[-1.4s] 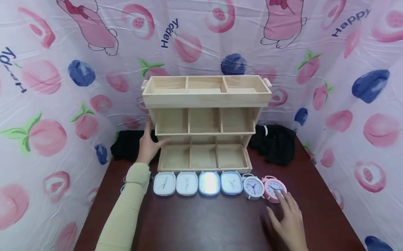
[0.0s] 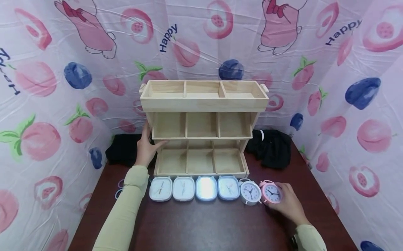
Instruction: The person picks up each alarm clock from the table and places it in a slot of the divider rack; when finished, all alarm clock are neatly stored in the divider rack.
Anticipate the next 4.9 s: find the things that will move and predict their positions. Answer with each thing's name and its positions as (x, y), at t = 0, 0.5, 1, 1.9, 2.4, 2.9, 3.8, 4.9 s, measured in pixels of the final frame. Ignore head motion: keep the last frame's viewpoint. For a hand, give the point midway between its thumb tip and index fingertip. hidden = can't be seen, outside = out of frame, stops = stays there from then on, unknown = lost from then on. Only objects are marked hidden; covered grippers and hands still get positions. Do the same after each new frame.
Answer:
pink round twin-bell alarm clock: (271, 192) (266, 173) (238, 160) (227, 162) stops
white round twin-bell alarm clock: (250, 192) (250, 192) (250, 192) (250, 192) (250, 192) (249, 192) (252, 200) (247, 184)
right hand: (274, 194) (268, 174) (241, 160) (230, 167) (242, 172) (249, 191) (255, 201) (250, 186)

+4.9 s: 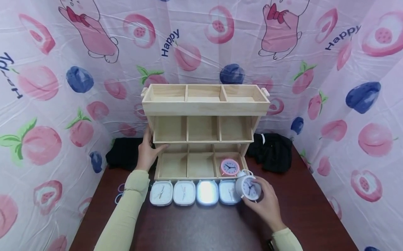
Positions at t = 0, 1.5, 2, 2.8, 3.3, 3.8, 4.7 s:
white round twin-bell alarm clock: (249, 188) (203, 168) stops
blue square alarm clock: (229, 192) (229, 192) (229, 192) (229, 194) (233, 201) (236, 203) (197, 173)
right hand: (251, 190) (207, 173) (221, 181) (231, 198) (236, 201) (238, 203) (202, 175)

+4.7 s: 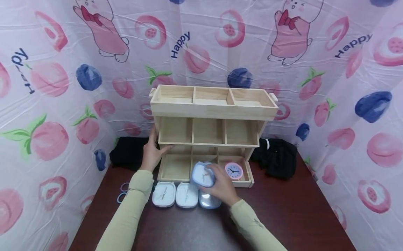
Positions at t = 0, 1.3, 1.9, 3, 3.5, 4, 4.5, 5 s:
blue square alarm clock: (203, 175) (177, 169) (180, 170) stops
blue square alarm clock: (210, 197) (210, 197) (209, 196) (227, 206) (240, 184) (245, 141) (239, 131) (239, 131)
right hand: (206, 178) (184, 175) (206, 197) (230, 207) (242, 187) (247, 147) (242, 135) (240, 137)

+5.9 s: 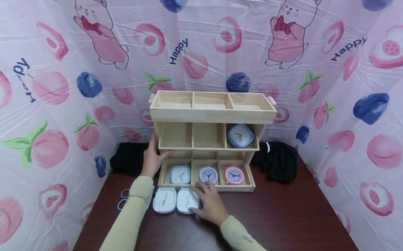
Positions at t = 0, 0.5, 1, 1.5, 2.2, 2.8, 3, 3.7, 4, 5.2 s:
white square alarm clock: (187, 201) (187, 201) (194, 207) (205, 210) (215, 186) (211, 137) stops
right hand: (193, 197) (189, 204) (198, 209) (209, 210) (218, 188) (214, 143) (213, 140) (212, 143) (201, 163) (169, 202)

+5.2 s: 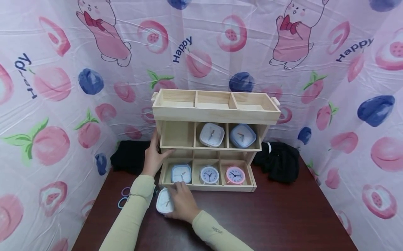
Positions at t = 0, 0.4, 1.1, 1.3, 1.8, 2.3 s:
white square alarm clock: (166, 202) (177, 207) (196, 207) (201, 202) (199, 161) (180, 135)
right hand: (170, 202) (183, 208) (202, 207) (207, 203) (203, 161) (184, 137)

